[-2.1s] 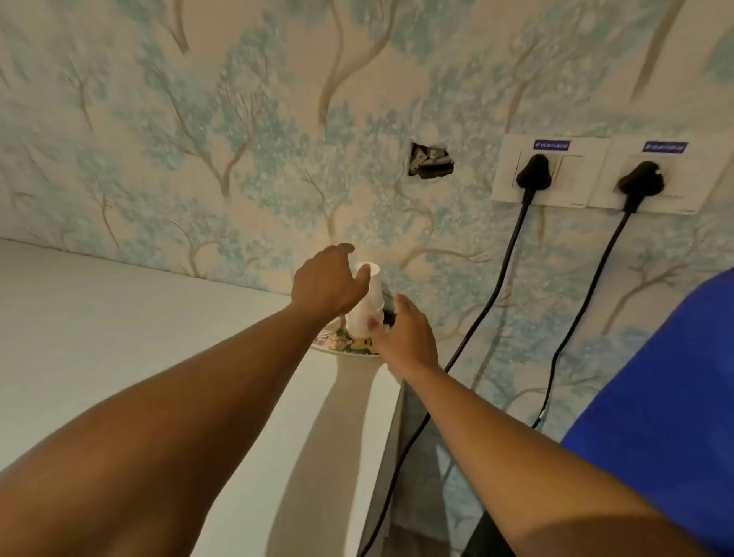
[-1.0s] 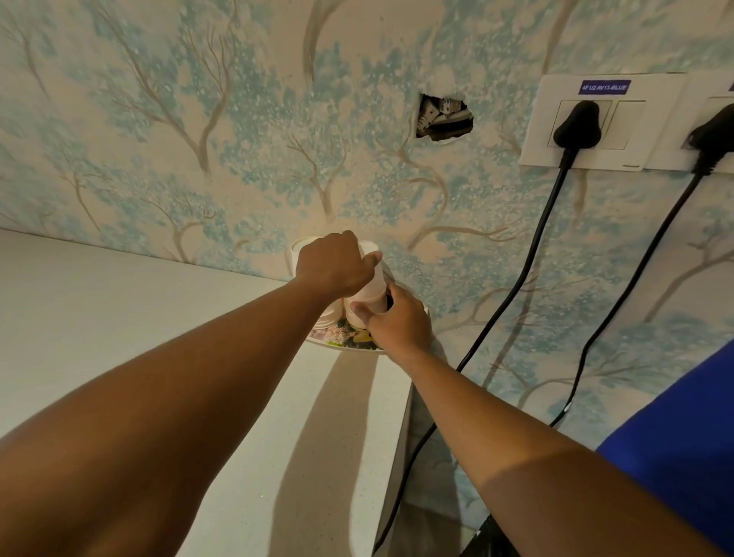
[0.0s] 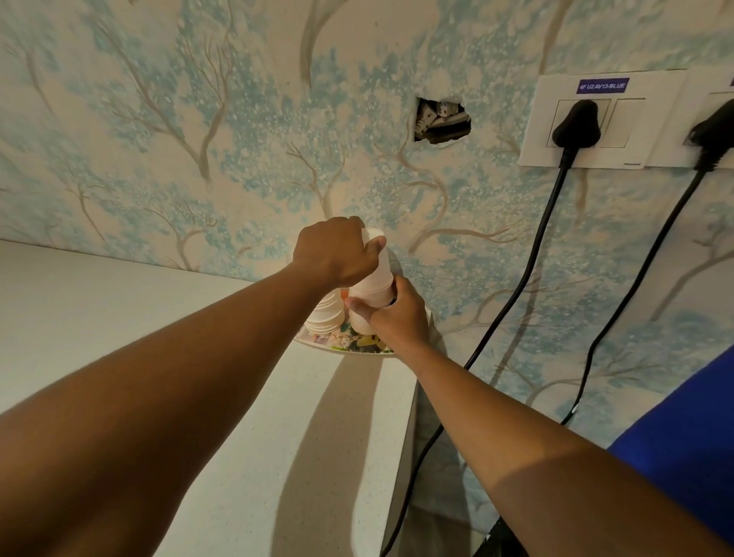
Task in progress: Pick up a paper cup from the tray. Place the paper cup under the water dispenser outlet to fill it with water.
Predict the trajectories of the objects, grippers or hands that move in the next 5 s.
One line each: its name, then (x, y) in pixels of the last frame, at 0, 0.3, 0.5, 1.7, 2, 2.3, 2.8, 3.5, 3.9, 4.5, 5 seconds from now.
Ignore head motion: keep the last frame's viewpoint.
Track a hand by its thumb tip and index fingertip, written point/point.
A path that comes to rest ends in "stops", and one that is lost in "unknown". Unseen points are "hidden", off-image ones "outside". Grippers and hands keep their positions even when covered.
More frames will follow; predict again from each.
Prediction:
white paper cup: (372, 257) (372, 253) (372, 246) (405, 276) (429, 339) (475, 444) outside outside outside outside outside
left hand: (382, 232)/(358, 220) (382, 228)/(358, 219) (382, 219)/(358, 211) (420, 251)/(390, 226) (451, 320)/(414, 287) (510, 430)/(462, 382) outside outside outside outside outside
right hand: (347, 298)/(381, 278) (346, 304)/(380, 280) (347, 315)/(377, 288) (364, 314)/(425, 265) (390, 369)/(440, 310) (425, 467)/(469, 399) outside outside outside outside outside

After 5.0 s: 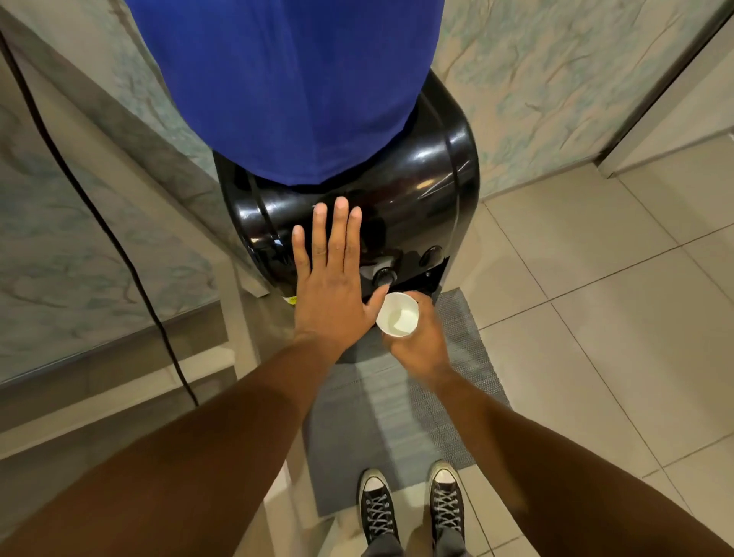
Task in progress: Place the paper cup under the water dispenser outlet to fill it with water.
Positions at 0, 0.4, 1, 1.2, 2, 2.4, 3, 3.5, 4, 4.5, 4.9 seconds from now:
white paper cup: (397, 316) (393, 299) stops
right hand: (379, 337)/(399, 295) (373, 309)/(390, 292) (369, 308)/(384, 283) (370, 307)/(385, 281) (370, 309)/(384, 289) (363, 312)/(386, 288) stops

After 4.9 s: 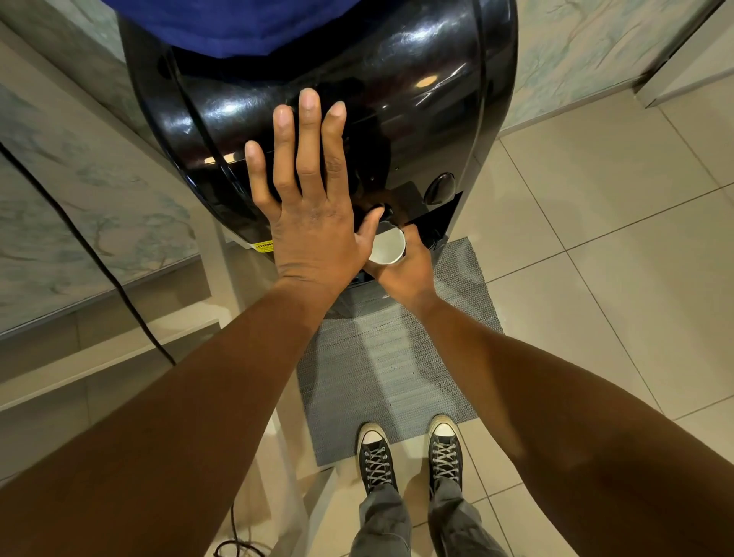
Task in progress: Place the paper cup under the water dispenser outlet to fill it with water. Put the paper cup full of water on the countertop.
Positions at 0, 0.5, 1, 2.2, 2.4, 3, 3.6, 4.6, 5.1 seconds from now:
white paper cup: (387, 246) (390, 250) (394, 273) (304, 250) (252, 231) outside outside hidden hidden
left hand: (383, 198)/(324, 108) (389, 204)/(322, 108) (375, 198)/(319, 107) (218, 154)/(217, 117) (184, 169)/(204, 135) unknown
right hand: (355, 260)/(385, 235) (357, 263)/(385, 236) (373, 291)/(399, 256) (269, 298)/(295, 213) (221, 283)/(256, 182) outside outside unknown

